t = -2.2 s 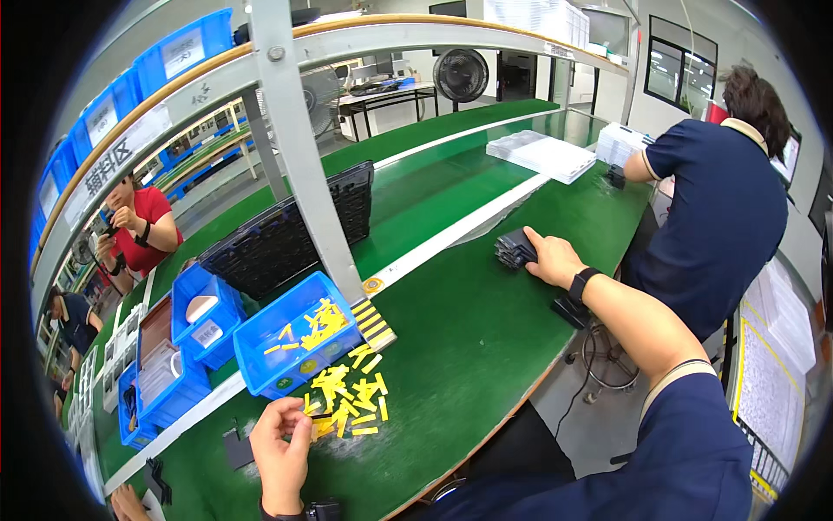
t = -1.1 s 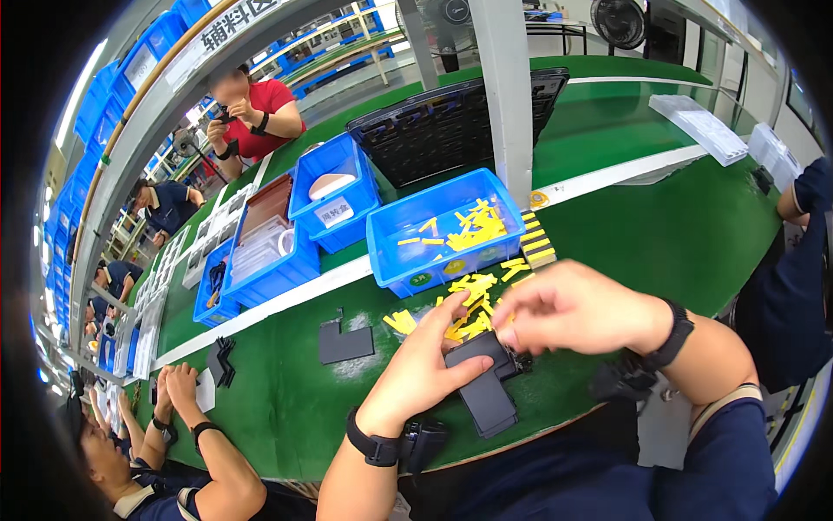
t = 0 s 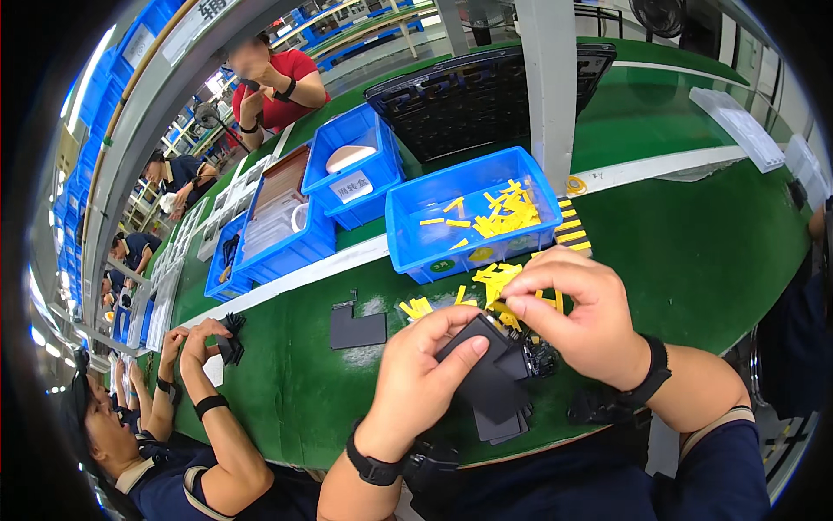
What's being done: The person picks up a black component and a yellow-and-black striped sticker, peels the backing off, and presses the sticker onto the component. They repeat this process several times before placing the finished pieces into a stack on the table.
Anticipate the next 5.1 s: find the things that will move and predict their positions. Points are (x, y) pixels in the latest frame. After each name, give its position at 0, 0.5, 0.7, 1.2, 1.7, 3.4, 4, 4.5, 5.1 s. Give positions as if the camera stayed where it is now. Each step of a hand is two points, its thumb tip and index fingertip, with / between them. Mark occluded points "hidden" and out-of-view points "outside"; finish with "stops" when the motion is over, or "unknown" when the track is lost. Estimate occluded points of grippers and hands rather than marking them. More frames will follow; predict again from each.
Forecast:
black L-shaped component: (485, 370) (510, 365) (511, 364) (502, 351) (489, 342) (491, 338) (494, 344) (492, 341) (351, 317)
small sticker backing strip: (502, 302) (504, 313) (503, 312) (495, 306) (486, 307) (485, 302) (509, 279) (510, 284) (515, 247)
left hand: (488, 345)/(476, 303) (496, 341)/(488, 317) (497, 343)/(488, 317) (482, 332)/(475, 302) (480, 329)/(470, 299) (485, 330)/(470, 297) (477, 329)/(470, 301) (474, 325)/(467, 298) (335, 294)/(327, 281)
right hand: (520, 299)/(511, 289) (514, 312)/(506, 303) (513, 313)/(507, 304) (512, 313)/(515, 306) (514, 320)/(516, 323) (512, 300)/(517, 296) (520, 282)/(511, 263) (516, 279)/(508, 271) (518, 280)/(504, 260)

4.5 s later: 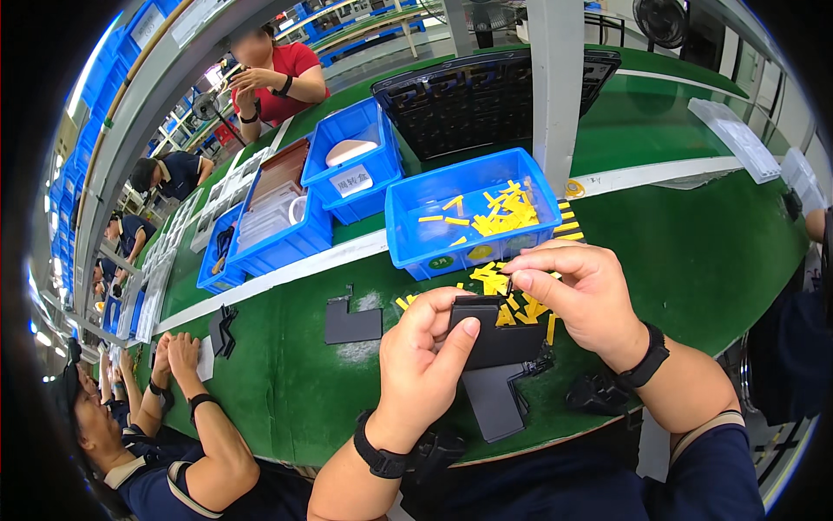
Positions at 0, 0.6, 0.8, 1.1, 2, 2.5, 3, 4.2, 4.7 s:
black L-shaped component: (493, 336) (348, 311) (339, 319) stops
black L-shaped component: (493, 397) (493, 397) (493, 397) (493, 397) (493, 397) (493, 397) (498, 365) (509, 361) (498, 349)
yellow-and-black striped sticker sheet: (568, 221) (568, 221) (568, 221) (568, 221) (508, 257) (536, 232) (550, 279) (533, 326) (510, 304)
small sticker backing strip: (510, 281) (515, 245) hidden hidden hidden hidden hidden hidden hidden
left hand: (473, 321)/(467, 294) (331, 288)/(323, 275) (363, 287)/(341, 265) (451, 317)/(450, 300) (475, 307)/(470, 280) (446, 318)/(435, 294) (503, 387)/(498, 323) (487, 336)/(484, 314) (482, 329)/(471, 301)
right hand: (516, 277)/(508, 268) (518, 278)/(504, 258) (511, 303)/(487, 247) (515, 296)/(496, 241) (523, 265)/(521, 270) (533, 251)/(536, 257) (520, 291)/(515, 274) (509, 317)/(506, 299) (514, 311)/(514, 299)

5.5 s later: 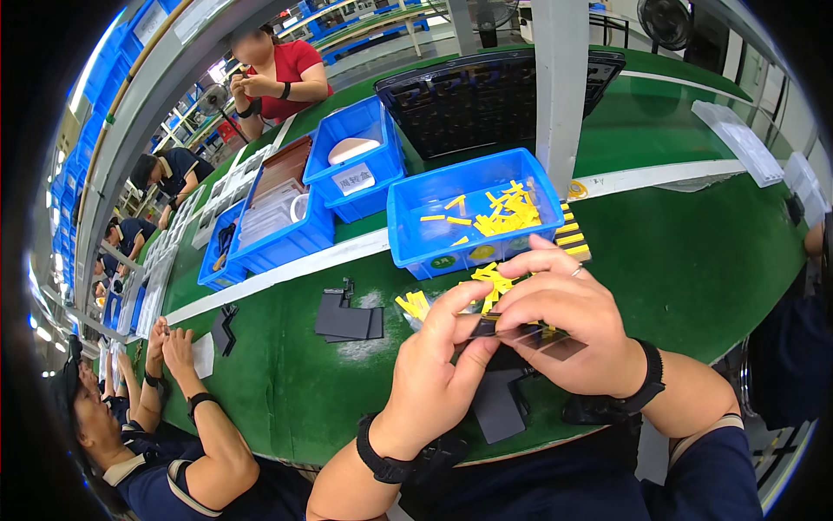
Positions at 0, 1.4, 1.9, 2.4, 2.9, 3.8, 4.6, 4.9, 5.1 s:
black L-shaped component: (495, 339) (487, 335) (496, 339) (498, 337) (344, 312) stops
black L-shaped component: (496, 401) (496, 401) (496, 401) (496, 401) (496, 401) (496, 401) (509, 355) stops
yellow-and-black striped sticker sheet: (544, 339) (533, 246) (540, 226) (527, 239) (529, 232) (534, 272) (534, 296) (522, 300) (526, 303)
left hand: (491, 336)/(480, 290) (460, 310)/(459, 288) (474, 318)/(470, 296) (472, 315)/(471, 292) (325, 276)/(321, 265) (488, 377)/(474, 311) (492, 330)/(491, 310) stops
right hand: (511, 339)/(510, 322) (529, 253)/(525, 228) (524, 279)/(516, 259) (521, 280)/(512, 273) (527, 279)/(515, 230) (520, 278)/(525, 253) (516, 307)/(515, 288) (513, 307)/(509, 293) (511, 306)/(507, 295)

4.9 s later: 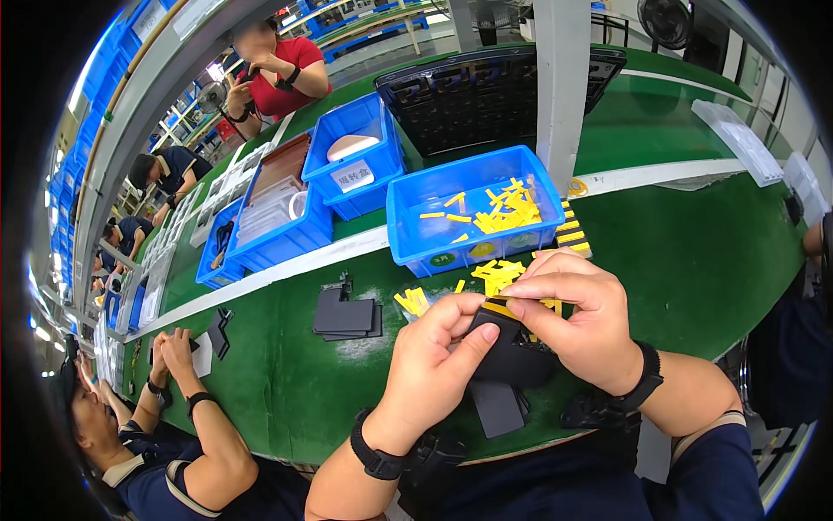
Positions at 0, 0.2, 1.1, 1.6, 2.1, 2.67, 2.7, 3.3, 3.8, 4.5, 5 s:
black L-shaped component: (510, 352) (510, 352) (503, 349) (493, 333) (497, 335) (485, 330) (488, 333) (495, 340) (459, 329) (340, 311) (340, 311)
black L-shaped component: (496, 409) (496, 409) (496, 409) (496, 409) (496, 409) (496, 409) (496, 409) (496, 409) (496, 409) (496, 409) (509, 384)
yellow-and-black striped sticker sheet: (523, 298) (527, 301) (522, 310) (538, 325) (531, 295) (538, 244) (538, 244) (536, 239) (533, 237) (522, 287) (531, 276)
left hand: (492, 328)/(487, 310) (492, 330)/(487, 311) (484, 328)/(482, 302) (486, 330)/(482, 290) (471, 317)/(474, 282) (454, 303)/(458, 281) (452, 302)/(458, 283) (458, 305)/(466, 292) (413, 288)/(423, 282) (470, 315)/(467, 286) (509, 420)/(504, 323)
right hand: (514, 305)/(510, 291) (512, 304)/(508, 293) (523, 304)/(525, 296) (510, 323)/(513, 318) (522, 297)/(524, 287) (533, 253)/(532, 227) (531, 256)/(528, 218) (521, 288)/(516, 272) (527, 278)/(512, 261) (507, 300)/(504, 261) (519, 289)/(511, 265)

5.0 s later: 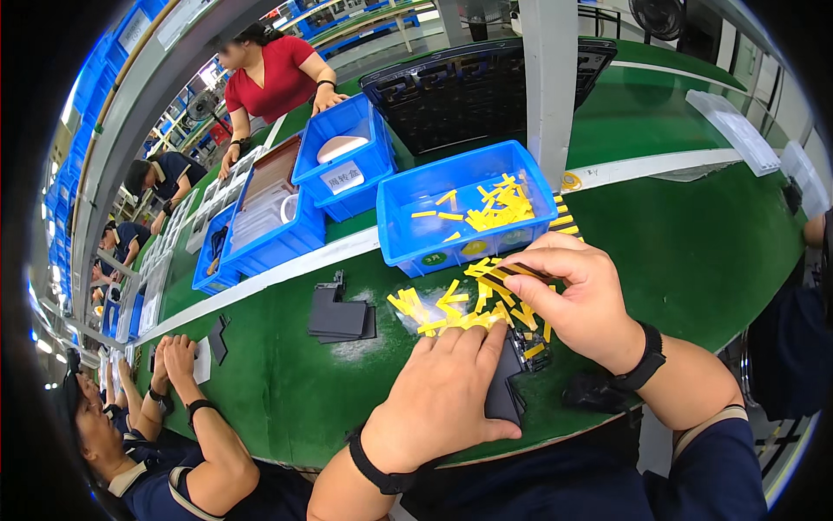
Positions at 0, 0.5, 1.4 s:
black L-shaped component: (502, 386) (491, 356) (493, 353)
yellow-and-black striped sticker sheet: (523, 274) (521, 293) (512, 303)
left hand: (507, 419)/(498, 322) (485, 340)/(480, 310) (482, 333)/(469, 302)
right hand: (512, 287)/(503, 263) (511, 299)/(506, 285) (504, 311)/(507, 292)

